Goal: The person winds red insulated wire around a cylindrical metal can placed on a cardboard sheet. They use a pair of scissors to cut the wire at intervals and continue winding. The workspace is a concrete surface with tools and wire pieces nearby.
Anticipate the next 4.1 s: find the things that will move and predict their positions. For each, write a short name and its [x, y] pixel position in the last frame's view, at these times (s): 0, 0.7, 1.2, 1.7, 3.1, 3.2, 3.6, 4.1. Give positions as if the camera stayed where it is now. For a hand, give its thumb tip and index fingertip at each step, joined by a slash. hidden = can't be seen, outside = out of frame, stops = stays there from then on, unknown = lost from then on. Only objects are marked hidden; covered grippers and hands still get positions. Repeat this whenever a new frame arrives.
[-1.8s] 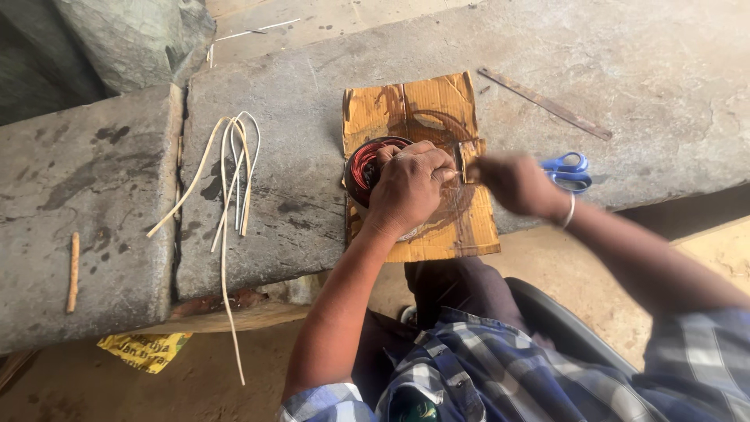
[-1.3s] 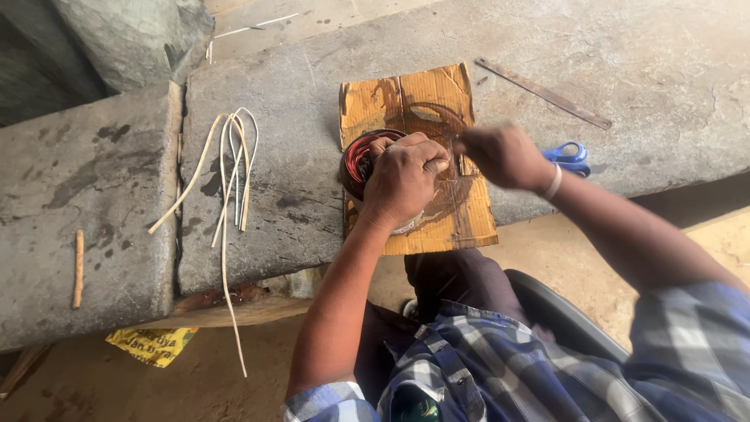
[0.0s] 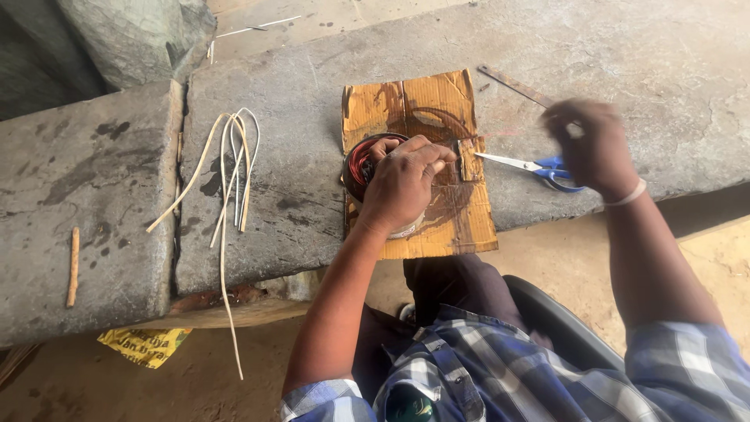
left hand: [438, 162]/[450, 158] [426, 177]/[424, 164] [417, 186]/[416, 176] [360, 252]/[365, 233] [403, 389]/[401, 402] [414, 412]/[409, 421] outside outside
right hand: [551, 121]/[546, 118] [458, 183]/[455, 155] [436, 184]/[431, 180] [505, 245]/[507, 234] unknown

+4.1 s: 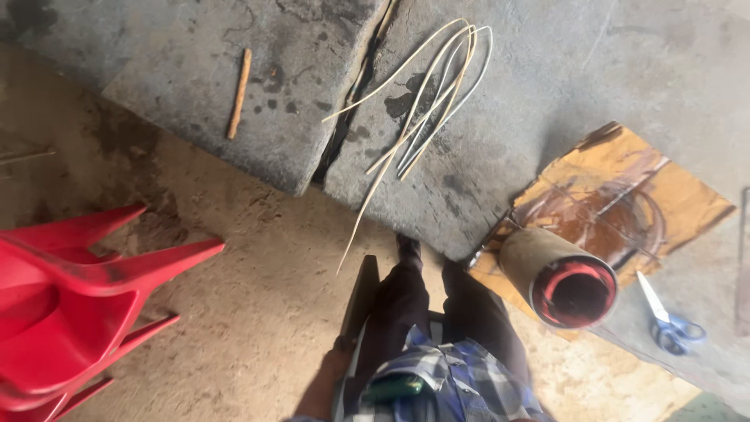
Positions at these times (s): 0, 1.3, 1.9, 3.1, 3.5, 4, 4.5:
metal cylinder with red wire windings: [560, 279] [535, 259] [532, 265] [553, 282] [551, 286] [531, 272] [527, 268]
left hand: [363, 347]/[353, 337] [525, 260]/[535, 250] [537, 274]/[543, 268] [493, 213]/[500, 193] [540, 208]/[556, 172] [498, 244]/[524, 206] [494, 226]/[519, 198]
right hand: [519, 342]/[516, 346] [536, 250]/[531, 250] [542, 264]/[540, 265] [557, 294]/[575, 279] [568, 195]/[590, 171] [520, 251]/[544, 219] [499, 244]/[513, 216]

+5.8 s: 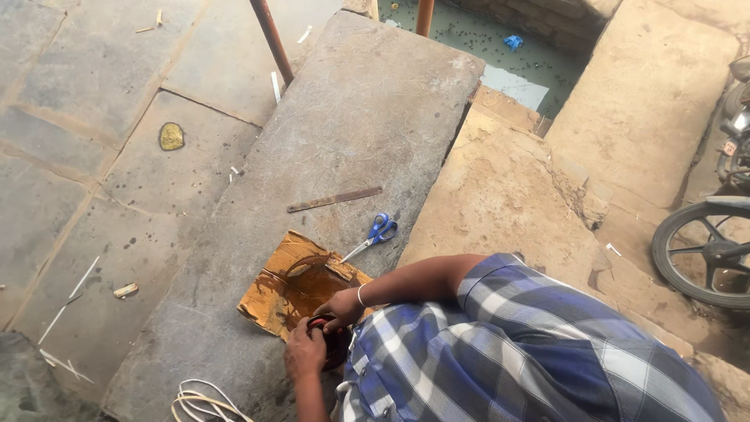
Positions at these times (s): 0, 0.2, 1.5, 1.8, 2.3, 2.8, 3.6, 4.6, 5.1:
metal cylinder with red wire windings: [328, 341] [331, 337] [328, 328] [336, 330] [328, 330] [332, 323] [345, 314] [343, 309] [348, 306]
left hand: [316, 322]/[304, 311] [318, 321]/[307, 310] [317, 315]/[306, 297] [320, 314]/[311, 298] [321, 315]/[305, 301] [326, 310]/[311, 299] [337, 299]/[323, 285] [331, 296]/[302, 281] [294, 260]/[258, 252]
right hand: [316, 341]/[303, 320] [320, 341]/[305, 320] [310, 333]/[310, 312] [319, 326]/[308, 312] [323, 332]/[299, 313] [328, 329]/[305, 312] [340, 317]/[316, 302] [340, 312]/[316, 298] [342, 306]/[314, 294]

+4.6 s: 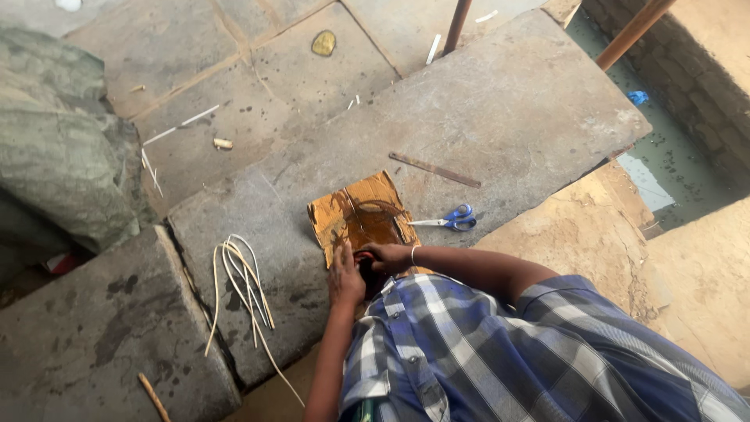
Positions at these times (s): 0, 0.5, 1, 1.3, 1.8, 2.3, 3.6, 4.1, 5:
metal cylinder with red wire windings: [367, 271] [373, 271] [376, 267] [373, 264] [370, 264] [378, 263] [380, 257] [375, 269] [378, 290]
left hand: [363, 254]/[348, 226] [358, 203]/[334, 178] [392, 279]/[386, 268] [385, 276]/[379, 278] [384, 281]/[375, 277] [381, 276]/[350, 235] [380, 268]/[356, 226] [373, 276]/[354, 236] [377, 311]/[341, 292]
right hand: [364, 271]/[350, 248] [368, 267]/[351, 243] [375, 266]/[362, 243] [372, 262]/[360, 241] [369, 263]/[355, 240] [386, 292]/[374, 273] [381, 290]/[363, 279] [390, 297]/[369, 285] [400, 315]/[382, 308]

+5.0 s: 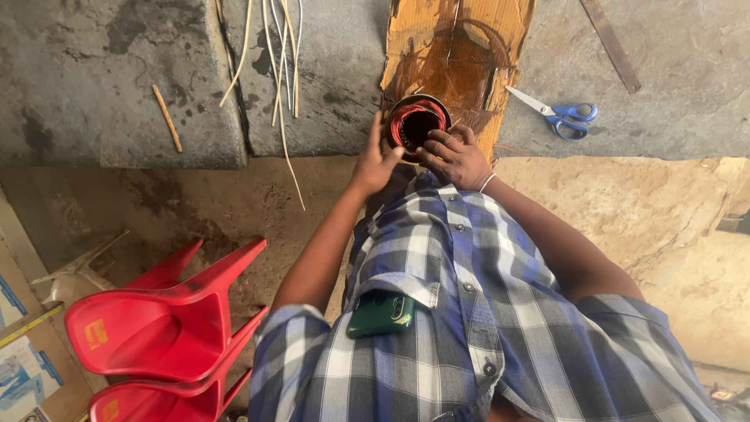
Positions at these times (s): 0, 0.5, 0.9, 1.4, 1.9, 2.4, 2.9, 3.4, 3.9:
metal cylinder with red wire windings: [418, 127] [416, 124] [419, 96] [424, 88] [394, 79] [393, 86] [390, 78] [371, 67] [383, 93]
left hand: [404, 145]/[381, 105] [412, 136]/[417, 132] [417, 103]/[418, 109] [426, 93]/[424, 96] [390, 85]/[397, 81] [389, 98]/[386, 97] [383, 100]/[386, 94] [360, 84]/[368, 81] [382, 70]/[397, 48]
right hand: [423, 162]/[411, 147] [416, 150]/[404, 134] [408, 130]/[406, 124] [416, 118]/[416, 112] [379, 109]/[384, 102] [377, 108]/[382, 106] [379, 109]/[371, 102] [371, 98]/[366, 94] [381, 79]/[387, 57]

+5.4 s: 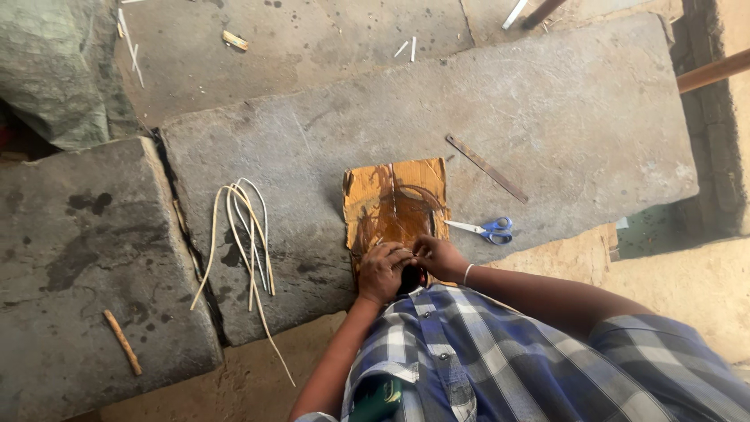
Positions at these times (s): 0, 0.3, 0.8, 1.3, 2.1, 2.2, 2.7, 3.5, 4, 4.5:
metal cylinder with red wire windings: [405, 272] [407, 273] [404, 277] [405, 264] [393, 253] [391, 254] [399, 254] [404, 254] [412, 260] [405, 254]
left hand: [412, 258]/[411, 253] [412, 263]/[414, 259] [415, 269]/[417, 265] [396, 238]/[394, 226] [381, 243]/[375, 230] [382, 244]/[378, 230] [389, 247]/[387, 234] [397, 244]/[390, 239] [398, 240]/[394, 226] [391, 234]/[391, 227]
right hand: [407, 261]/[412, 250] [412, 269]/[415, 257] [414, 276]/[416, 261] [406, 249]/[406, 240] [406, 247]/[401, 227] [404, 247]/[397, 231] [404, 236]/[406, 228] [389, 238]/[386, 224] [397, 244]/[394, 231] [409, 233]/[409, 220]

